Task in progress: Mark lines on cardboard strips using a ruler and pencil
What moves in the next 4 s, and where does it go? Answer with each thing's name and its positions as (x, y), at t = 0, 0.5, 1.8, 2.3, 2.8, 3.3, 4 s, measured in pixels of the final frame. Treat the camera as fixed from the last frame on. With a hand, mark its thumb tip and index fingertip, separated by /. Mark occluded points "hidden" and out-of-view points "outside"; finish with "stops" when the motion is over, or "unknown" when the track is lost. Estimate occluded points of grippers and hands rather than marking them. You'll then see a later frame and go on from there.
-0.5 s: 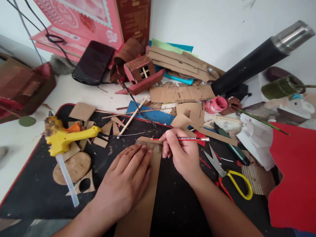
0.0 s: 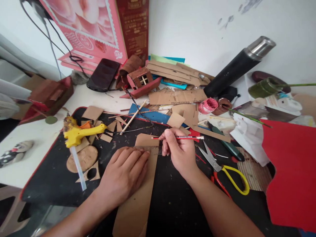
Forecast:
red pencil: (178, 138) (181, 139) (182, 142) (181, 141) (180, 141) (179, 141) (173, 147)
clear plastic ruler: (150, 150) (154, 156) (158, 165) (157, 167) (157, 164) (153, 159) (150, 163)
long cardboard strip: (139, 184) (139, 187) (144, 184) (143, 189) (137, 191) (135, 187) (135, 190)
left hand: (145, 160)/(149, 154) (146, 160)/(149, 152) (163, 190)/(166, 182) (146, 209)/(158, 191) (144, 193)/(153, 181) (146, 182)/(152, 172) (135, 175)/(152, 168)
right hand: (165, 128)/(160, 140) (169, 129)/(163, 141) (169, 133)/(163, 142) (168, 133)/(162, 141) (167, 132)/(163, 141) (166, 133)/(162, 142) (157, 142)/(152, 144)

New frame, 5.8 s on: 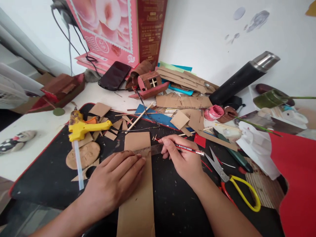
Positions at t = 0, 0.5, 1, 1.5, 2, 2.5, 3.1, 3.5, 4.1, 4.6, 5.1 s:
red pencil: (180, 147) (180, 149) (179, 150) (180, 150) (182, 150) (180, 149) (179, 150) (179, 150) (180, 149) (182, 144) (181, 138)
clear plastic ruler: (148, 151) (147, 154) (147, 154) (147, 155) (149, 151) (145, 144) (140, 141) (144, 139) (148, 139) (148, 140) (150, 144)
long cardboard strip: (137, 186) (137, 184) (137, 184) (137, 185) (142, 183) (142, 184) (142, 184) (141, 183) (140, 180) (141, 182) (141, 182)
left hand: (139, 166)/(146, 161) (137, 165)/(143, 161) (137, 168)/(146, 161) (138, 167)/(146, 161) (147, 164)/(151, 157) (136, 163)/(146, 153) (142, 165)/(143, 150) (141, 163)/(142, 147) (141, 163)/(143, 148) (137, 161)/(139, 149) (140, 164)/(143, 153)
right hand: (164, 138)/(158, 145) (162, 141)/(157, 148) (162, 141)/(157, 148) (163, 141)/(158, 147) (165, 140)/(159, 146) (164, 141)/(159, 148) (162, 141)/(157, 147) (163, 140)/(158, 146) (163, 141)/(158, 145) (169, 135)/(162, 141) (170, 128)/(164, 137)

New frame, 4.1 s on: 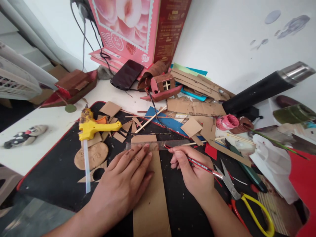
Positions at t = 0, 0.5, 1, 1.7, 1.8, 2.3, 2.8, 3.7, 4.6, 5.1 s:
red pencil: (193, 161) (196, 157) (196, 151) (190, 149) (189, 147) (182, 140) (186, 145) (188, 143) (191, 141) (190, 141)
clear plastic ruler: (157, 145) (158, 146) (159, 151) (160, 157) (160, 156) (159, 152) (159, 151) (167, 151) (168, 151) (165, 154)
left hand: (149, 170)/(152, 154) (145, 168)/(148, 155) (148, 172)/(152, 160) (146, 175)/(151, 166) (145, 174)/(151, 165) (147, 172)/(153, 159) (143, 177)/(157, 163) (156, 194)/(163, 192) (148, 174)/(156, 163) (147, 175)/(155, 165)
right hand: (175, 150)/(168, 154) (182, 146)/(173, 150) (186, 138)/(176, 146) (178, 138)/(169, 148) (177, 136)/(168, 146) (169, 130)/(161, 140) (171, 135)/(163, 143) (175, 133)/(166, 142) (178, 131)/(171, 144) (177, 131)/(173, 149)

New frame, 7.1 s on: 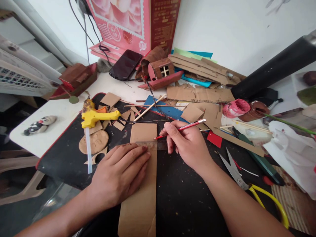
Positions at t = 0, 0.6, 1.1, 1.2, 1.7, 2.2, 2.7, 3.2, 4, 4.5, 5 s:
red pencil: (180, 130) (187, 128) (190, 129) (190, 129) (189, 128) (188, 128) (187, 129) (188, 130) (189, 129) (187, 130) (186, 131)
clear plastic ruler: (162, 145) (161, 139) (157, 135) (157, 136) (157, 135) (157, 135) (157, 135) (157, 136) (169, 144) (178, 145) (175, 146)
long cardboard strip: (141, 178) (141, 175) (140, 172) (141, 171) (140, 170) (140, 170) (141, 170) (141, 171) (141, 177) (138, 182) (138, 179)
left hand: (143, 161)/(150, 155) (143, 157)/(151, 145) (142, 154)/(147, 138) (142, 154)/(147, 138) (142, 154)/(145, 137) (142, 154)/(145, 137) (142, 153)/(146, 137) (141, 154)/(146, 138) (148, 164)/(160, 151) (150, 167)/(159, 157) (149, 170)/(160, 156)
right hand: (162, 121)/(161, 137) (170, 117)/(166, 133) (172, 117)/(167, 133) (172, 117)/(167, 132) (171, 118)/(166, 132) (170, 119)/(165, 132) (169, 120)/(165, 133) (169, 120)/(165, 133) (170, 119)/(167, 132) (168, 122)/(164, 134) (167, 122)/(164, 135)

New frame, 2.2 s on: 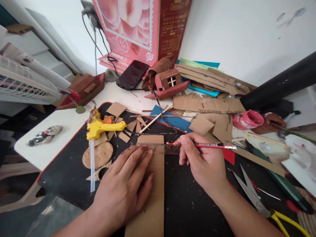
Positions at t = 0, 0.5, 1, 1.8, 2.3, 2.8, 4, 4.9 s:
clear plastic ruler: (164, 149) (165, 149) (165, 150) (179, 160) (189, 162) (186, 163) (192, 163) (192, 162)
long cardboard strip: (148, 190) (148, 190) (148, 191) (148, 198) (145, 205) (145, 200) (146, 195) (145, 195)
left hand: (148, 170)/(152, 152) (149, 170)/(153, 151) (148, 170)/(153, 152) (155, 182)/(168, 167) (157, 186)/(167, 174) (156, 189)/(168, 172) (160, 191)/(168, 172) (161, 192)/(169, 171)

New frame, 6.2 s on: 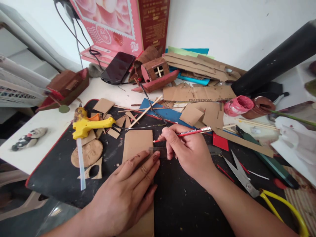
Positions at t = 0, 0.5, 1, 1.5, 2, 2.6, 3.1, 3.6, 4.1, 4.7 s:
red pencil: (182, 135) (182, 135) (184, 134) (187, 137) (200, 139) (213, 156) (211, 165) (197, 182) (193, 146) (194, 133)
clear plastic ruler: (183, 152) (183, 152) (184, 152) (185, 153) (183, 153) hidden hidden hidden (172, 150) (177, 148)
long cardboard strip: (137, 186) (137, 185) (136, 185) (137, 182) (137, 179) (137, 178) (137, 180) (136, 190) (136, 194) (136, 194)
left hand: (152, 184)/(161, 163) (155, 184)/(160, 163) (152, 183)/(161, 163) (147, 180)/(160, 163) (146, 178)/(160, 163) (145, 177)/(161, 163) (147, 178)/(162, 164) (149, 179)/(165, 168) (149, 178)/(163, 159) (155, 180)/(160, 165)
right hand: (161, 126)/(165, 147) (162, 127)/(161, 143) (164, 126)/(162, 142) (166, 129)/(163, 143) (174, 128)/(168, 145) (173, 144)/(162, 155) (167, 152)/(156, 162) (151, 167)/(139, 170) (167, 134)/(157, 143) (177, 121)/(166, 134)

